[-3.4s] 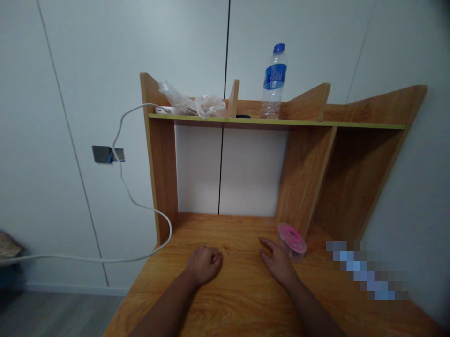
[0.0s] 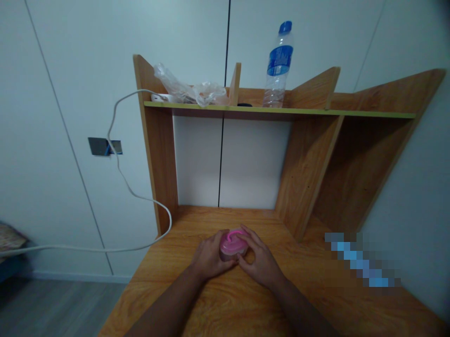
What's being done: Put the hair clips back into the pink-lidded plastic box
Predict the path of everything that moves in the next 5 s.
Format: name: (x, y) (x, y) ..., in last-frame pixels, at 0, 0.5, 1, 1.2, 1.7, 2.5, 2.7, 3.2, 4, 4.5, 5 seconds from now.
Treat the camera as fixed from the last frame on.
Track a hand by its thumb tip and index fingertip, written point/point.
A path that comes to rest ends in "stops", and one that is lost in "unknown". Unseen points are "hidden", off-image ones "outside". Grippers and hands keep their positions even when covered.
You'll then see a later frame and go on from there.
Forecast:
pink oval lid tray: (233, 242) (236, 247) (235, 246) (233, 244) (234, 243) (235, 240) (235, 239) (235, 237) (199, 218) (186, 230) (186, 229)
left hand: (237, 259)/(229, 234) (241, 263)/(230, 245) (241, 262)/(230, 245) (239, 262)/(231, 242) (235, 263)/(220, 220) (232, 259)/(224, 224) (232, 258)/(225, 225) (231, 248)/(224, 223) (188, 218)/(194, 216) (174, 220)/(187, 217) (179, 216)/(187, 218)
right hand: (242, 256)/(236, 236) (244, 260)/(234, 236) (246, 262)/(233, 234) (244, 259)/(233, 234) (245, 239)/(249, 225) (241, 246)/(243, 227) (241, 245)/(243, 228) (241, 245)/(244, 228) stops

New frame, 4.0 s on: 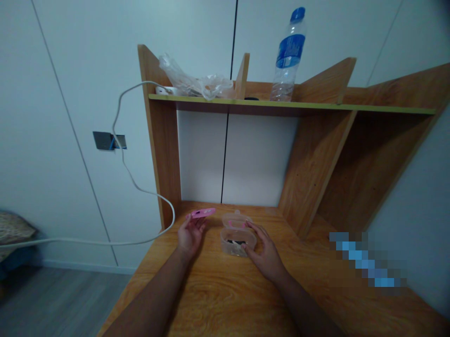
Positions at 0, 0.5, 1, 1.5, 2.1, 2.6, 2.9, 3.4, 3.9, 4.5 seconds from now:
pink oval lid tray: (202, 213) (189, 225) (189, 224) (192, 221) (203, 221) (184, 214) (186, 225) (192, 226) (187, 224) (187, 224)
left hand: (192, 213)/(198, 211) (177, 215)/(191, 213) (183, 211)/(190, 213) (191, 211)/(194, 211) (213, 219)/(211, 216) (187, 213)/(187, 208) (177, 214)/(175, 212) (197, 222)/(192, 213) (221, 239)/(220, 228) (219, 235)/(218, 223)
right hand: (246, 244)/(247, 223) (248, 242)/(246, 224) (248, 242)/(245, 225) (248, 242)/(243, 227) (242, 247)/(237, 243) stops

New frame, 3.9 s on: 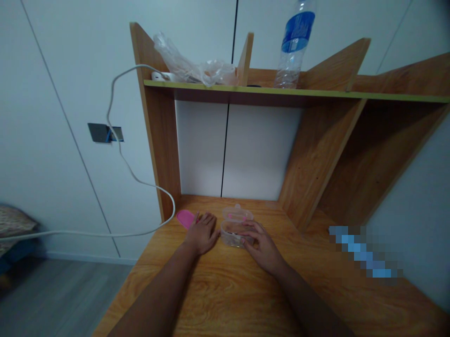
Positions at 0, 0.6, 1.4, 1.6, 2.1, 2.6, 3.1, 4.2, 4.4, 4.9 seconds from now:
small black elastic band: (217, 235) (217, 235) (217, 235) (217, 235) (217, 235) (217, 235) (198, 240) hidden hidden hidden
left hand: (221, 232)/(220, 221) (219, 228)/(218, 216) (205, 231)/(212, 234) (209, 236)/(215, 236) (204, 236)/(211, 233) (218, 236)/(217, 235) (195, 228)/(196, 227) (200, 242)/(199, 243) (200, 240)/(196, 242) (223, 232)/(222, 232)
right hand: (243, 239)/(237, 236) (243, 239)/(238, 236) (243, 239)/(238, 235) (244, 239)/(238, 235) (243, 239)/(238, 235) (243, 239)/(238, 235) (243, 239)/(239, 235) (243, 238)/(239, 235) (243, 239)/(239, 236) (250, 229)/(247, 218)

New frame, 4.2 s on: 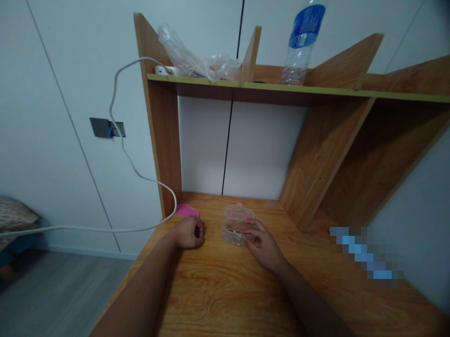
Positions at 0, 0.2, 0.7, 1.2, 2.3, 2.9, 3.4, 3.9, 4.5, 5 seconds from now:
black snap hair clip: hidden hidden hidden hidden (247, 249) (252, 267) stops
left hand: (201, 239)/(200, 240) (201, 237)/(196, 239) (224, 230)/(223, 230) (226, 234)/(226, 228) (231, 251)/(232, 225) (230, 245)/(233, 220) (225, 241)/(230, 217) (229, 243)/(230, 218) (225, 234)/(222, 214) (224, 236)/(224, 223)
right hand: (244, 237)/(240, 234) (244, 237)/(240, 234) (251, 227)/(248, 216) (246, 234)/(248, 212) (253, 227)/(249, 230) (259, 229)/(252, 234) (259, 228)/(251, 232) (255, 226)/(253, 219) (250, 231)/(250, 213) (248, 237)/(241, 227)

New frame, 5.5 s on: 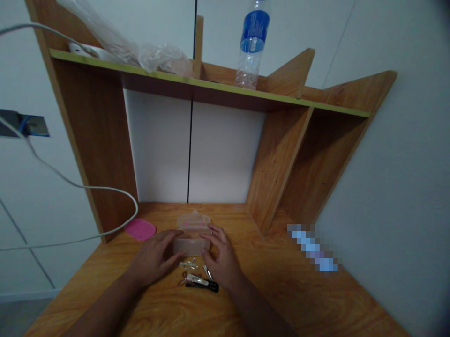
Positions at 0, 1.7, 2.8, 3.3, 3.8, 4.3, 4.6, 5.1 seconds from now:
silver alligator hair clip: hidden hidden (190, 260) (187, 260) (186, 262) (185, 254) (183, 250) (180, 250)
silver alligator hair clip: (209, 272) (209, 272) (207, 267) (204, 261) (198, 259) (203, 252) (198, 256) (204, 246)
left hand: (180, 252)/(182, 234) (174, 287)/(178, 281) (186, 265)/(185, 265) (183, 267)/(194, 259) (187, 265)/(194, 262) (183, 254)/(190, 241) (185, 251)/(187, 236) (181, 250)/(187, 237)
right hand: (206, 251)/(199, 236) (214, 236)/(214, 228) (207, 261)/(205, 261) (205, 264)/(203, 262) (201, 260)/(196, 259) (203, 254)/(198, 252) (201, 258)/(194, 256) (203, 249)/(203, 249)

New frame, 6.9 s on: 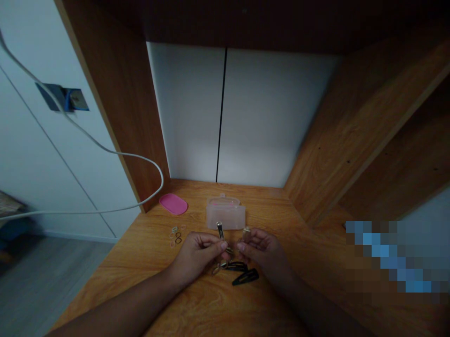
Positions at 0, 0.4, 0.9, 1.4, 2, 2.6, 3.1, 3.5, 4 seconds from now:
silver alligator hair clip: (221, 231) (217, 228) (218, 227) (222, 233) (225, 236) (225, 235) (226, 238) (227, 238) (230, 250)
silver alligator hair clip: (246, 233) (249, 233) (243, 233) (241, 232) (237, 234) (238, 235) (234, 243) (237, 238) (238, 241)
left hand: (229, 243)/(228, 258) (224, 236)/(223, 249) (219, 231)/(224, 248) (227, 241)/(230, 246) (231, 251)/(233, 251) (230, 246)/(232, 251) (231, 253)/(223, 252) (232, 254)/(223, 252) (234, 259)/(226, 258)
right hand: (237, 246)/(243, 247) (238, 247)/(246, 249) (237, 246)/(241, 239) (237, 242)/(241, 245) (235, 244)/(239, 248) (234, 246)/(239, 249) (234, 255)/(242, 253) (236, 250)/(237, 245) (231, 256)/(234, 256)

